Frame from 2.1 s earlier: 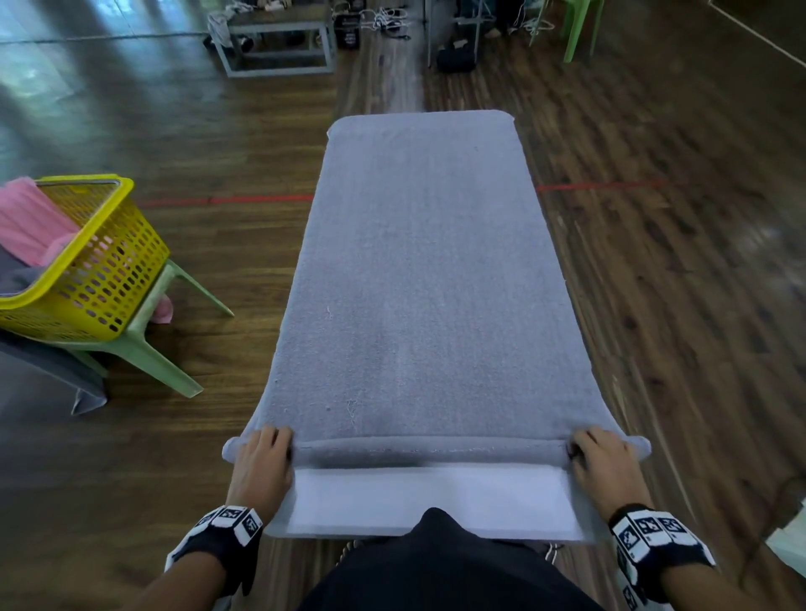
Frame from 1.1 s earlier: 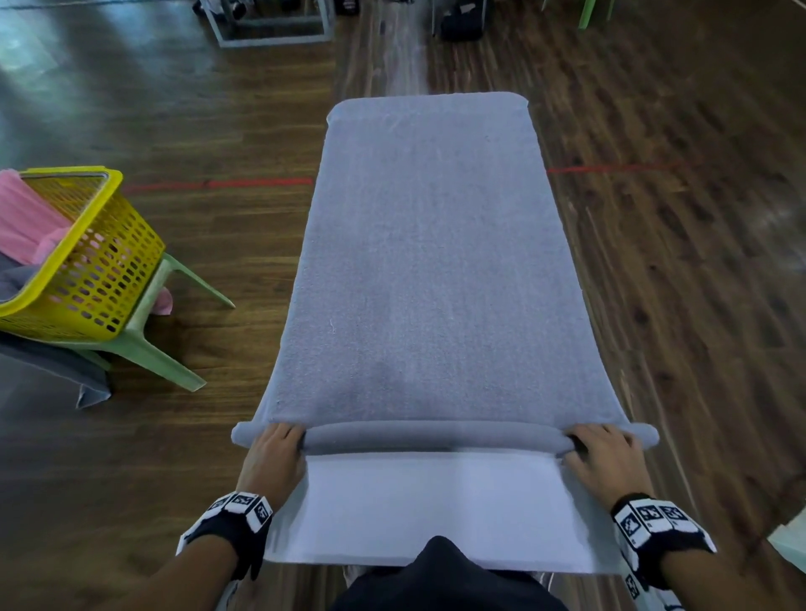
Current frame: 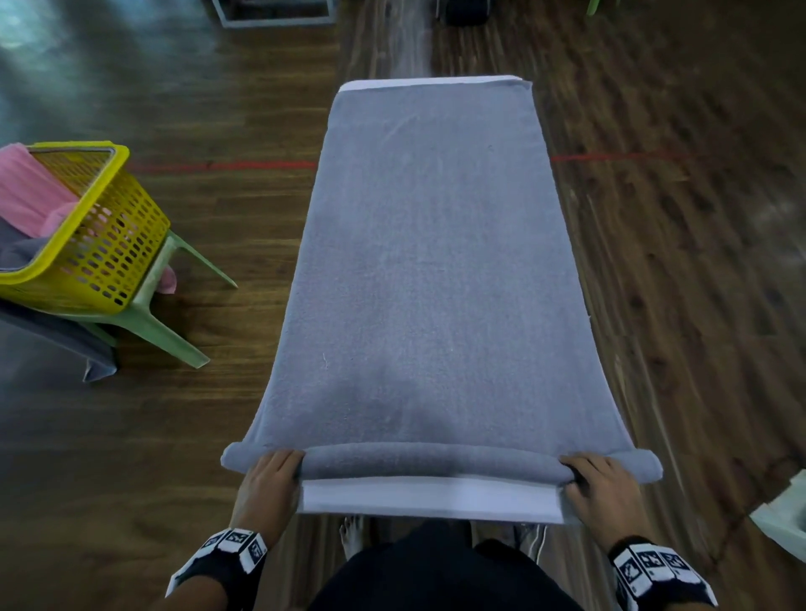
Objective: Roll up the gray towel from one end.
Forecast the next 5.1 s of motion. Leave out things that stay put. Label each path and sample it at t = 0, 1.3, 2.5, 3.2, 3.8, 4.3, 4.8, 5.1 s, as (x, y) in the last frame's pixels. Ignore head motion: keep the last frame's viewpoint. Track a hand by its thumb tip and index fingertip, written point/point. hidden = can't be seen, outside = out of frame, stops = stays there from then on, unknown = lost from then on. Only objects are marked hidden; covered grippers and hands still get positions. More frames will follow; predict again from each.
gray towel: (436, 287) (436, 277) (435, 266) (436, 276) (435, 268) (435, 268) (435, 272) (435, 285)
left hand: (297, 494)/(304, 468) (309, 463)/(309, 433) (310, 405)/(313, 388) (310, 432)/(318, 409) (308, 393)/(318, 377) (307, 388)/(314, 371) (317, 382)/(315, 369) (316, 417)/(324, 399)
right hand: (574, 489)/(564, 472) (560, 462)/(553, 432) (551, 411)/(545, 392) (545, 426)/(542, 412) (546, 390)/(541, 381) (547, 383)/(540, 371) (542, 394)/(535, 380) (540, 417)/(536, 409)

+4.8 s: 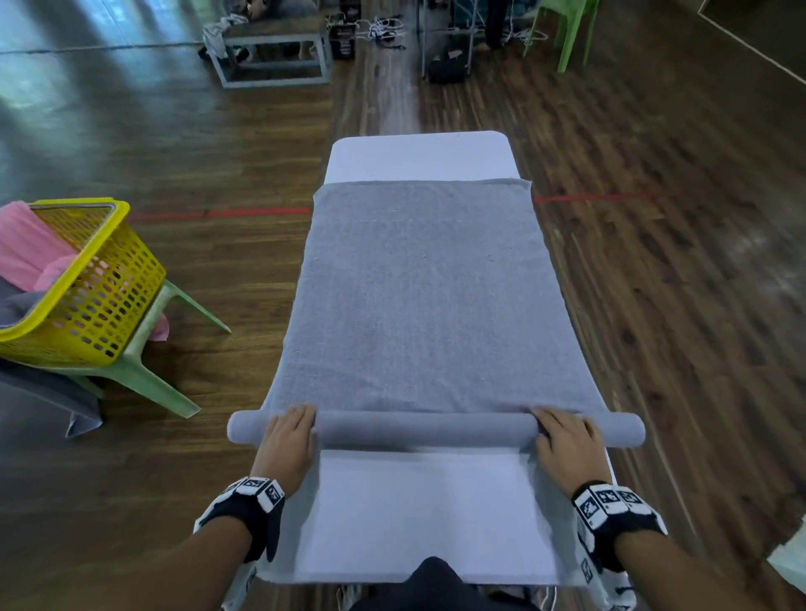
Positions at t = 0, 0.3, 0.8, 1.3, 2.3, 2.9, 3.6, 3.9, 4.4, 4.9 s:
gray towel: (429, 320) (430, 333) (430, 325) (428, 323) (428, 331) (427, 341) (428, 360) (428, 351) (428, 354) (430, 360)
left hand: (312, 436)/(311, 422) (312, 474)/(320, 454) (316, 432)/(324, 419) (317, 437)/(324, 417) (312, 412)/(314, 403) (317, 449)/(317, 419) (316, 467)/(323, 443) (329, 448)/(322, 426) (324, 452)/(323, 417) (328, 458)/(325, 422)
right hand: (542, 442)/(534, 426) (541, 466)/(537, 457) (533, 432)/(529, 421) (538, 435)/(532, 420) (542, 421)/(536, 403) (531, 436)/(533, 413) (537, 458)/(530, 431) (524, 441)/(527, 410) (522, 438)/(526, 410) (525, 448)/(526, 408)

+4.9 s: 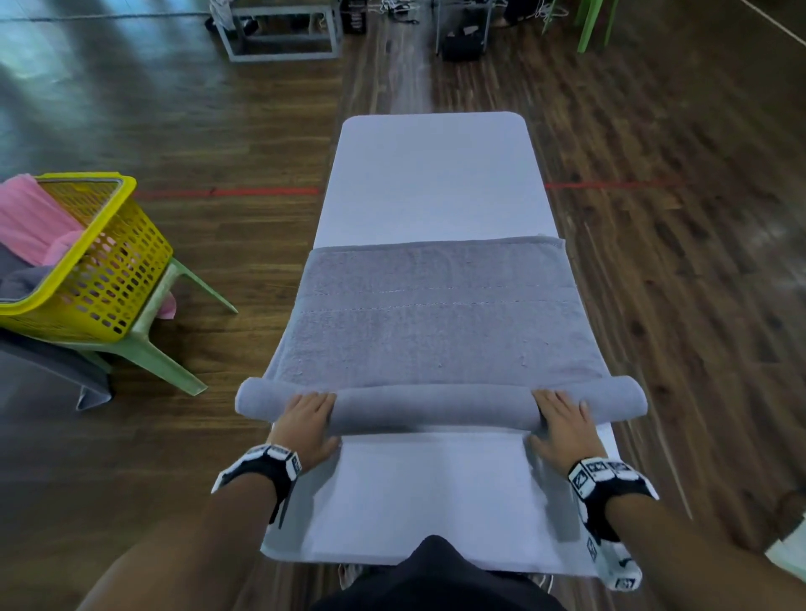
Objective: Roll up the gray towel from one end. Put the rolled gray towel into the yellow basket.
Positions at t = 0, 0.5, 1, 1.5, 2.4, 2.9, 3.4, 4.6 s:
gray towel: (440, 348) (440, 358) (441, 387) (444, 408) (443, 418) (445, 403) (443, 353) hidden
left hand: (334, 442)/(332, 406) (327, 448)/(331, 418) (324, 463)/(331, 431) (324, 457)/(330, 436) (326, 441)/(328, 427) (325, 400)/(323, 383) (389, 416)/(371, 416) unknown
right hand: (533, 438)/(535, 398) (534, 437)/(534, 410) (538, 460)/(538, 429) (541, 463)/(538, 440) (550, 445)/(545, 434) (538, 404)/(536, 388) (485, 431)/(501, 406) unknown

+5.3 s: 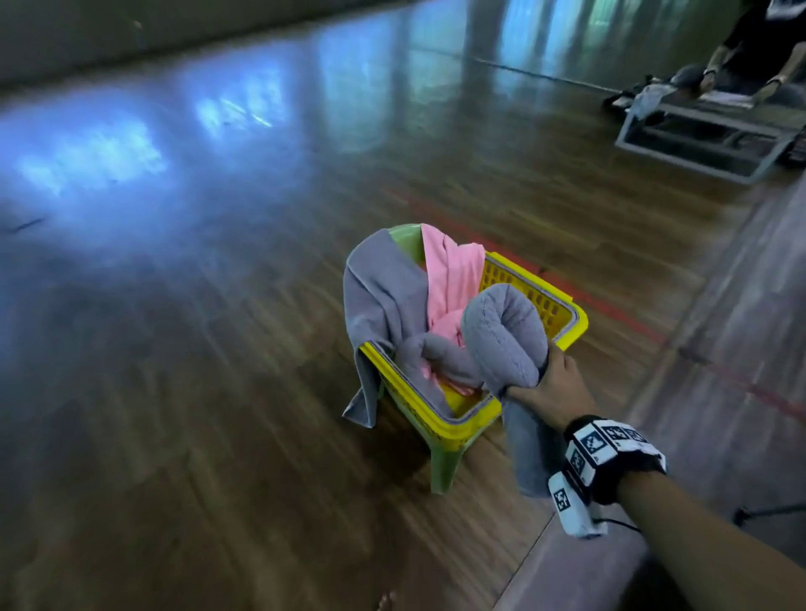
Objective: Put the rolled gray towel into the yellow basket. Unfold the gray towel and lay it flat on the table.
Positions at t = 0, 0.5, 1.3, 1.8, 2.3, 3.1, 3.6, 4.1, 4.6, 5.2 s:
gray towel: (382, 302) (382, 302) (382, 302) (390, 306) (392, 294) (366, 286) (273, 142) (95, 210) (86, 248) (132, 323)

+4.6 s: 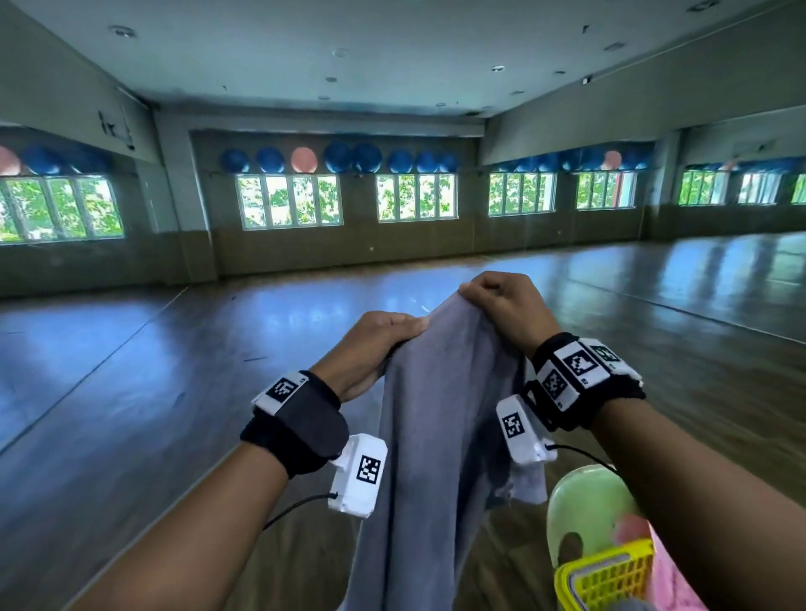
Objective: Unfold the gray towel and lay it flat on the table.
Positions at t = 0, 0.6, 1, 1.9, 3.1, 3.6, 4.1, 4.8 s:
gray towel: (435, 447) (445, 535) (453, 587) outside outside (418, 609) outside outside
left hand: (429, 325)/(428, 348) (426, 356)/(435, 375) (442, 397)/(441, 422) (426, 430)/(427, 458) (440, 435)/(440, 467) (421, 436)/(422, 466) (416, 430)/(395, 466) (402, 467)/(381, 497)
right hand: (462, 286)/(464, 301) (437, 369)/(450, 394) (436, 397)/(459, 423) (472, 404)/(479, 429) (450, 427)/(467, 466) (481, 408)/(488, 431) (409, 503)/(419, 518) (393, 515)/(394, 533)

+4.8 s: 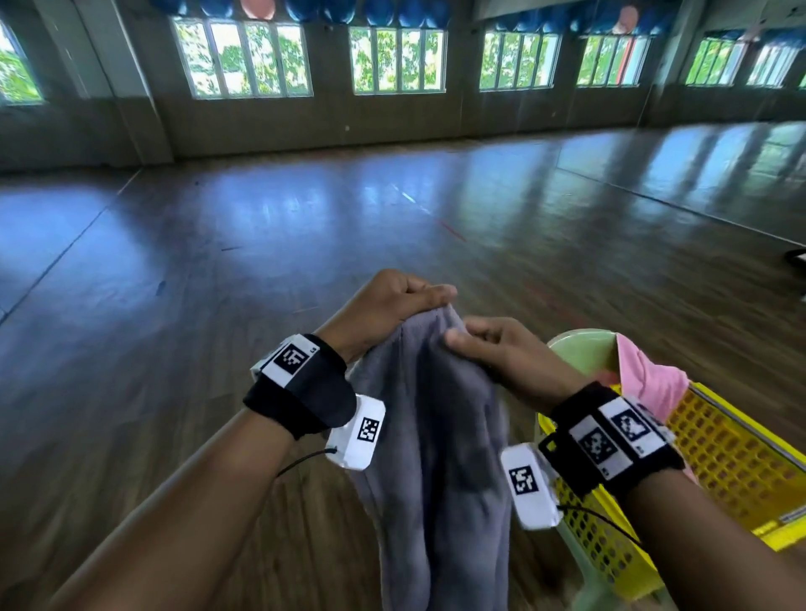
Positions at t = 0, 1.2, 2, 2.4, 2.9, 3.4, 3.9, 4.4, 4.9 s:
gray towel: (438, 460) (450, 458) (474, 436) (530, 472) outside outside outside outside outside
left hand: (455, 292)/(429, 324) (478, 315)/(472, 301) (467, 312)/(462, 344) (548, 347)/(531, 383) outside outside outside outside outside
right hand: (447, 334)/(444, 352) (485, 299)/(480, 300) (527, 282)/(525, 305) (637, 325)/(622, 334) outside outside outside unknown

